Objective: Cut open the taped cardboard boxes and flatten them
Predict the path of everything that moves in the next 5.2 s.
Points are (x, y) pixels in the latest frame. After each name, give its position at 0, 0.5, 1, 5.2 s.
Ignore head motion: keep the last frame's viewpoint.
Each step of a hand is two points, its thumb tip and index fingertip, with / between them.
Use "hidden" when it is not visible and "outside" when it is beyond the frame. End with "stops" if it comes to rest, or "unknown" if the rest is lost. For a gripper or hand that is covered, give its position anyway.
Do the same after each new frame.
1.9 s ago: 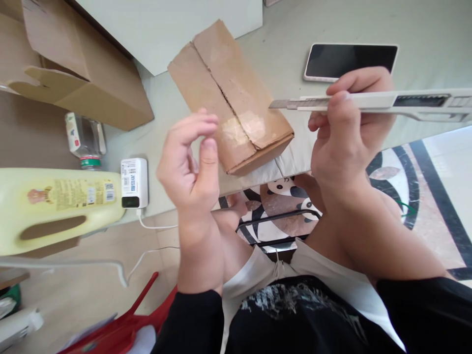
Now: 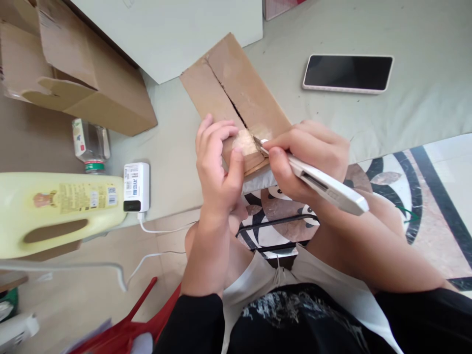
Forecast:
white utility knife: (313, 178) (349, 177) (370, 151) hidden
left hand: (246, 151)/(242, 134) (245, 151)/(239, 132) (265, 168)/(229, 117) unknown
right hand: (273, 146)/(270, 162) (298, 149)/(289, 168) (361, 122)/(296, 142) unknown

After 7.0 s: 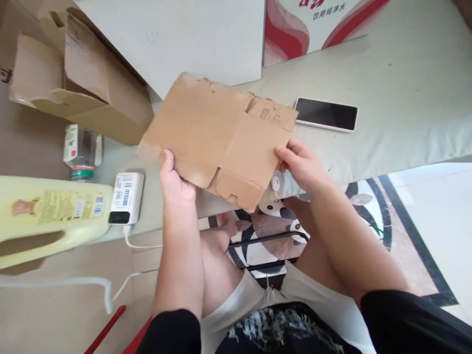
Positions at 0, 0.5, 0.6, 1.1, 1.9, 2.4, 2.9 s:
taped brown cardboard box: (220, 138) (295, 40) (382, 18) outside outside stops
brown cardboard box with printed flaps: (92, 93) (92, 93) (92, 93) (92, 93) (92, 93) (92, 93) (190, 145)
left hand: (165, 146)/(175, 140) (171, 135)/(192, 146) (179, 132)/(197, 148) (178, 124)/(200, 145) (154, 128)/(177, 149) (102, 146)/(138, 163) (67, 178)/(80, 166)
right hand: (275, 146)/(275, 151) (334, 118)/(332, 126) (384, 105)/(389, 114) outside (346, 72)/(338, 70) (99, 123)/(94, 129) (203, 165)/(203, 176)

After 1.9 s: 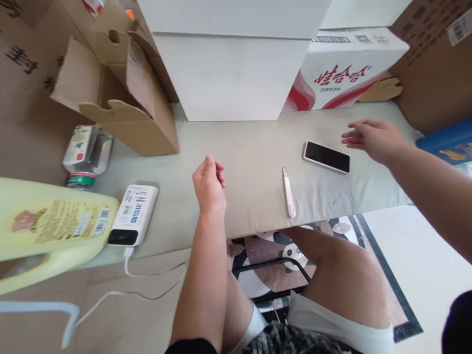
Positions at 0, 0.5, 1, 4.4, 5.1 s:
brown cardboard box with printed flaps: (131, 110) (131, 110) (228, 166) (258, 148) (253, 152)
left hand: (211, 150)/(221, 170) (158, 159)/(186, 179) (113, 187)/(129, 177) unknown
right hand: (352, 131)/(348, 129) (148, 136)/(137, 139) (267, 190)/(264, 200) (299, 205)/(297, 181) (293, 200)/(292, 179)

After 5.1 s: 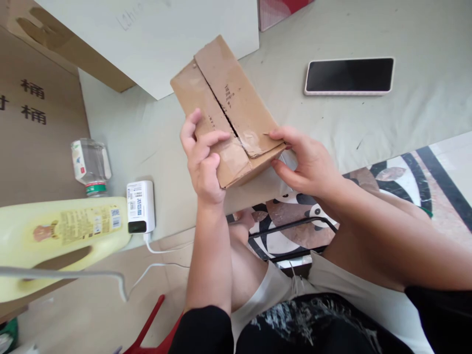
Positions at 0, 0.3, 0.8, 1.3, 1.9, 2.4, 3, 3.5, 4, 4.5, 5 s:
white utility knife: hidden hidden hidden hidden hidden (293, 138) (335, 101) (304, 122) (318, 187) (264, 199) (258, 196)
left hand: (215, 157)/(226, 143) (219, 157)/(237, 147) (217, 153)/(235, 144) (218, 153)/(238, 149) (218, 156)/(236, 145) (213, 157)/(221, 132) (211, 154)/(217, 127) (202, 162)/(212, 130) (220, 162)/(235, 138) (215, 167)/(217, 142) (216, 166)/(227, 150)
right hand: (279, 165)/(264, 138) (279, 164)/(265, 138) (278, 165)/(264, 137) (276, 166)/(263, 138) (284, 155)/(277, 130) (288, 141)/(290, 122) (344, 90)/(322, 83) (321, 134)/(311, 115) (289, 177)/(279, 155) (259, 189)/(242, 190) (255, 181)/(237, 184)

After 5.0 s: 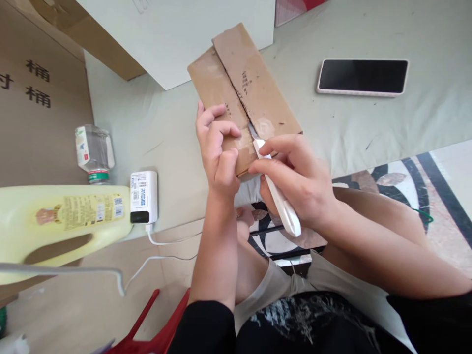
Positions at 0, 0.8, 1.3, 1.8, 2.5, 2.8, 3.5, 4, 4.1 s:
white utility knife: (275, 184) (268, 188) (282, 195) (400, 152) (285, 139) (285, 157) stops
brown cardboard box with printed flaps: (244, 100) (242, 102) (243, 103) (242, 106) (220, 98) (217, 99) (238, 101) stops
left hand: (235, 152)/(240, 140) (231, 150)/(241, 142) (233, 149)/(238, 142) (223, 150)/(226, 138) (202, 136)/(188, 124) (215, 139)/(188, 123) (204, 131)/(204, 132) (146, 136)/(179, 136) (157, 136)/(182, 131)
right hand: (269, 171)/(250, 173) (263, 177)/(254, 178) (271, 178)/(262, 183) outside/(379, 116) (293, 148)/(276, 136) (288, 150)/(274, 129) (281, 148)/(283, 130) (280, 143)/(287, 110) (280, 143)/(288, 111)

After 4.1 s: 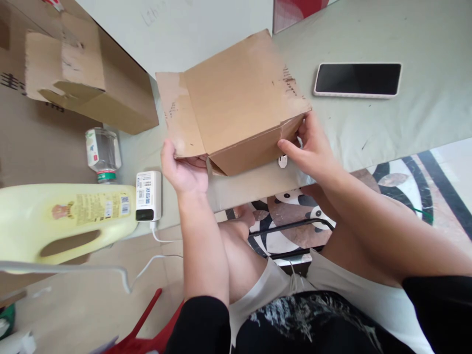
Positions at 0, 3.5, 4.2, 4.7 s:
brown cardboard box with printed flaps: (235, 103) (230, 132) (261, 95) hidden
left hand: (162, 137)/(185, 133) (133, 139)/(161, 113) (169, 126)/(189, 119) (182, 130)/(205, 124)
right hand: (278, 143)/(284, 113) (302, 117)/(306, 112) (301, 146)/(300, 146) outside

